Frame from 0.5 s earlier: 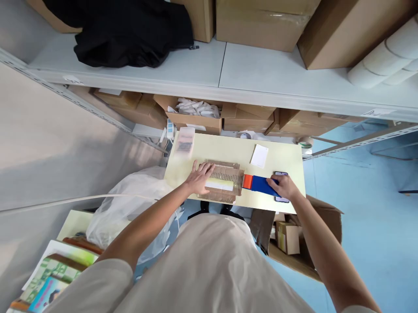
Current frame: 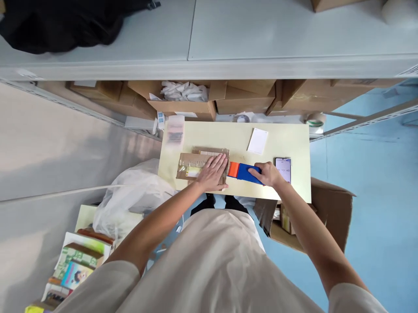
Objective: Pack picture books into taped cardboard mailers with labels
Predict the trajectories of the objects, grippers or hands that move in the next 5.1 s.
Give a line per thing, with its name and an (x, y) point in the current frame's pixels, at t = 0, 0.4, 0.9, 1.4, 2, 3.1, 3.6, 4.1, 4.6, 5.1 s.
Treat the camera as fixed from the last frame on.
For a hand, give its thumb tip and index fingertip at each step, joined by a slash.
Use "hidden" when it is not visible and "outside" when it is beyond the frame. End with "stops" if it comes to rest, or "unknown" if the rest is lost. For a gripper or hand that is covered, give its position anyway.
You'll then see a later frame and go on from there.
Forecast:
small cardboard mailer box: (202, 168) (203, 168) (199, 175) (196, 177) (197, 174) (198, 170) (201, 167) (207, 163) (205, 162) (205, 172)
plastic-wrapped pink book pack: (174, 132) (174, 132) (174, 132) (174, 132) (174, 132) (174, 132) (174, 132) (175, 134) (170, 135) (201, 154)
left hand: (229, 187)/(227, 160) (227, 187)/(231, 171) (209, 171)/(208, 154) (187, 177)/(187, 169) (180, 162)/(189, 160) (180, 164)/(177, 155) (195, 179)/(188, 160) (172, 146)/(167, 142) (159, 147)/(159, 141) (176, 156)/(180, 149)
right hand: (251, 169)/(257, 176) (243, 172)/(252, 173) (251, 178)/(253, 175) (244, 184)/(250, 170) (230, 163)/(230, 161) unknown

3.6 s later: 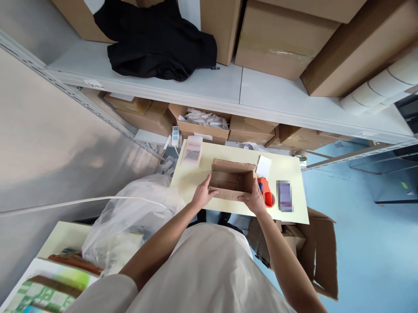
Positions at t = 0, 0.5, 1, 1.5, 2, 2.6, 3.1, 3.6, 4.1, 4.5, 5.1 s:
orange and blue tape dispenser: (265, 191) (265, 191) (265, 191) (265, 191) (265, 191) (265, 191) (265, 191) (265, 191) (265, 191) (264, 190) (251, 178)
plastic-wrapped pink book pack: (193, 150) (193, 152) (192, 151) (230, 170) (235, 178) (228, 178) (228, 178) hidden hidden hidden hidden
left hand: (218, 193)/(212, 175) (190, 162)/(184, 158) (181, 161)/(181, 156) (211, 169)/(214, 163) (222, 175)/(227, 167) (217, 203)/(215, 176) (209, 186)/(210, 175) (208, 184)/(209, 174) (226, 193)/(228, 173) (226, 196)/(224, 175) (227, 191)/(225, 175)
right hand: (240, 196)/(255, 178) (238, 193)/(254, 178) (238, 193)/(253, 177) (241, 192)/(261, 176) (242, 192)/(260, 175) (250, 198)/(248, 180) (246, 196)/(244, 187) (245, 187)/(247, 174) (247, 189)/(250, 178) (262, 197)/(261, 195) (260, 169)/(264, 179)

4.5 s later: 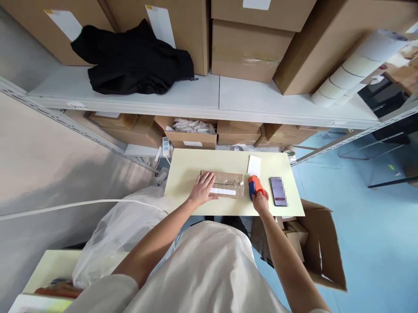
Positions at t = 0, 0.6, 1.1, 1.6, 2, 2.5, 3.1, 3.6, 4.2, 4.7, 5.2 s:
orange and blue tape dispenser: (257, 188) (241, 178) (242, 178) (244, 183) (239, 182) (239, 182) (255, 186) (256, 185) (252, 184) (271, 193) (261, 192)
left hand: (219, 198)/(216, 178) (219, 193)/(216, 178) (224, 174)/(226, 178) (195, 178)/(196, 182) (194, 180)/(196, 184) (200, 181)/(195, 172) (212, 197)/(209, 171) (242, 198)/(240, 176) (240, 200)/(240, 187) (242, 201)/(241, 185) (204, 185)/(195, 172)
right hand: (255, 195)/(255, 194) (247, 168)/(253, 177) (249, 170)/(254, 178) (251, 175)/(257, 183) (245, 174)/(250, 183) (245, 174)/(251, 182) (260, 178)/(266, 186) (258, 182)/(264, 188) (249, 183)/(253, 182) (251, 188)/(253, 187) unknown

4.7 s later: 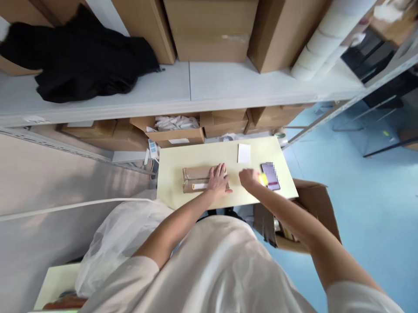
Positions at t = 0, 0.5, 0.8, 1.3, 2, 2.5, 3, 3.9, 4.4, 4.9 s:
small cardboard mailer box: (205, 179) (205, 180) (202, 180) (202, 179) (202, 174) (211, 168) (218, 169) (220, 177) (222, 176) (213, 174)
orange and blue tape dispenser: (259, 179) (251, 179) (246, 179) (248, 179) (248, 179) (248, 176) (252, 177) (233, 203) (229, 202) (230, 195)
left hand: (232, 191)/(230, 175) (191, 181)/(181, 169) (193, 193)/(183, 176) (190, 182)/(189, 175) (187, 167)/(178, 161) (225, 171)/(222, 160) (248, 164)/(245, 168) (224, 174)/(221, 172) (223, 172)/(229, 162) (215, 170)/(212, 166)

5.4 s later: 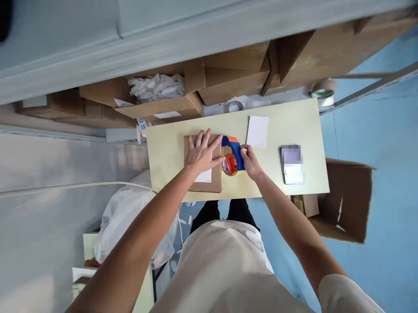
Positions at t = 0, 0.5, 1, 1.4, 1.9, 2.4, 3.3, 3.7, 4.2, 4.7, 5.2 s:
small cardboard mailer box: (203, 163) (201, 169) (195, 169) (187, 165) (189, 164) (197, 164) (195, 165) (193, 165) (191, 167) (191, 168) (196, 173)
orange and blue tape dispenser: (233, 156) (239, 177) (222, 204) (233, 166) (220, 201) (231, 155) (236, 158) (240, 169) (218, 207) (225, 207) hidden
left hand: (225, 159)/(222, 137) (223, 157)/(220, 135) (213, 149)/(202, 128) (207, 165)/(197, 139) (210, 161)/(200, 136) (207, 167)/(201, 140) (209, 176)/(195, 148) (216, 171)/(209, 143) (212, 168)/(205, 142) (187, 180)/(188, 165) (184, 186)/(190, 170)
right hand: (243, 147)/(240, 148) (244, 191)/(243, 168) (223, 217)/(230, 191) (236, 175)/(232, 157) (224, 213)/(229, 189) (235, 166)/(231, 154) (236, 165)/(236, 153) (247, 182)/(239, 163) (224, 211)/(213, 191) (239, 222)/(234, 193) unknown

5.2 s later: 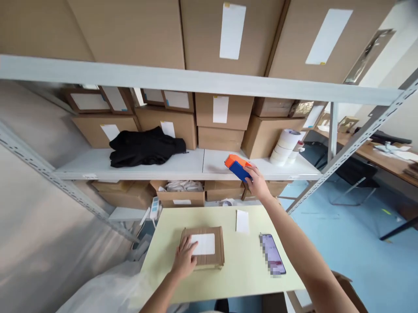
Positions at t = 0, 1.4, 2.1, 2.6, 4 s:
small cardboard mailer box: (202, 247) (210, 253) (210, 250) stops
orange and blue tape dispenser: (240, 169) (236, 159) stops
left hand: (191, 260)/(197, 245) (190, 253)/(189, 255) (201, 260)/(202, 256) (221, 234)/(221, 236) (245, 221)/(240, 217)
right hand: (247, 179)/(241, 168) (229, 248)/(231, 245) (224, 253)/(224, 251) (244, 232)/(242, 224) (248, 232)/(246, 237)

